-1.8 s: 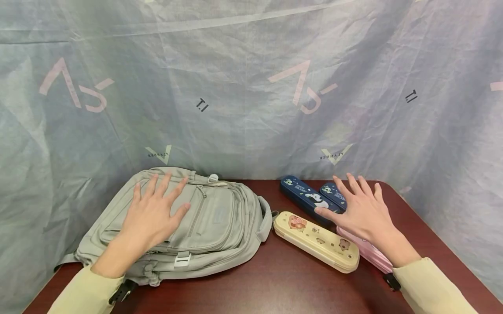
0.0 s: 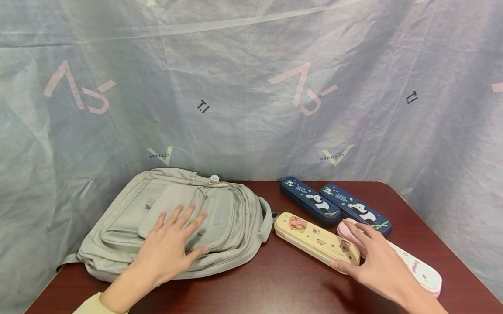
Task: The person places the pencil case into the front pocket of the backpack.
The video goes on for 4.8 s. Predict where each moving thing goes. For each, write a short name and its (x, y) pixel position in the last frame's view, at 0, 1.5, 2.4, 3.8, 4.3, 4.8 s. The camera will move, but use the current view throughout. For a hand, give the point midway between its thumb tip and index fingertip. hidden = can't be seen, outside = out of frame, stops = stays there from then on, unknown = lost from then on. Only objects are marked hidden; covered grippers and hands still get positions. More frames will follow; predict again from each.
left hand: (208, 231) (210, 239) (211, 236) (202, 244) (204, 249) (208, 249)
right hand: (338, 241) (347, 258) (348, 256) (350, 258) stops

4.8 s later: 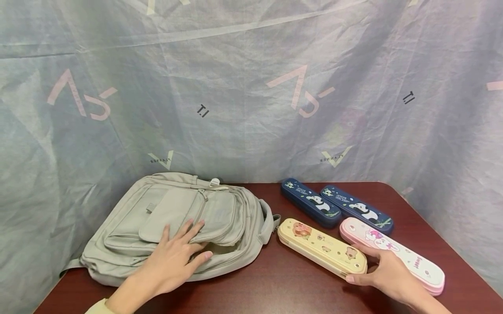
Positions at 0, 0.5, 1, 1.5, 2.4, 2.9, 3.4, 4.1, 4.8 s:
yellow cartoon pencil case: (322, 246) (324, 249) (324, 252) (325, 254) (327, 253) (333, 252) (325, 235) (281, 215) (240, 205)
left hand: (209, 251) (201, 236) (190, 225) (185, 220) (181, 214) (174, 208) (170, 206) (162, 204) (157, 202)
right hand: (352, 261) (355, 263) (358, 263) (357, 263) (361, 261) (370, 255) (360, 237) (311, 213) (267, 202)

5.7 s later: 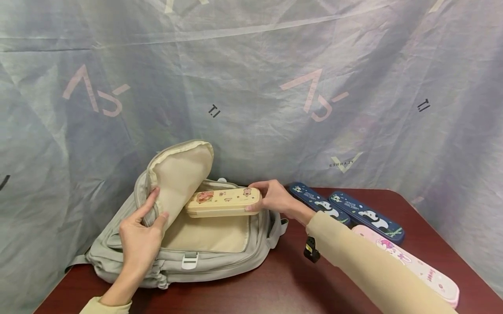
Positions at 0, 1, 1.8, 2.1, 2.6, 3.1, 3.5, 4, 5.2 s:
yellow cartoon pencil case: (222, 201) (210, 204) (205, 202) (203, 204) (201, 205) (202, 207) (202, 207) (200, 207) (198, 206)
right hand: (247, 199) (233, 199) (226, 198) (226, 200) (222, 203) (225, 205) (227, 206) (226, 205) (237, 200)

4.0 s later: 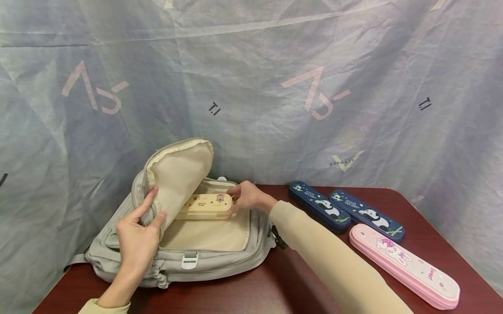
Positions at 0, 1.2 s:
right hand: (226, 204) (237, 199)

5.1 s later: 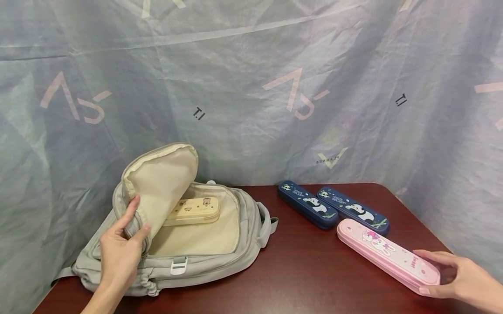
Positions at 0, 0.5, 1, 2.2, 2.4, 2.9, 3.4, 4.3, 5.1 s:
pink bunny pencil case: (387, 255) (387, 255) (388, 255) (381, 254) (381, 253) (381, 251) (382, 252) (382, 254) (338, 246)

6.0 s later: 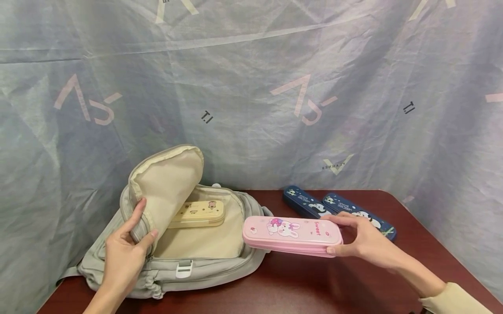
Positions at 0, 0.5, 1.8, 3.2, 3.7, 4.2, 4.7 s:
pink bunny pencil case: (292, 235) (272, 231) (223, 227) (198, 231) (194, 234) (191, 234) (190, 235)
right hand: (325, 233) (304, 229) (252, 224) (224, 229) (218, 231) (217, 230) (212, 235)

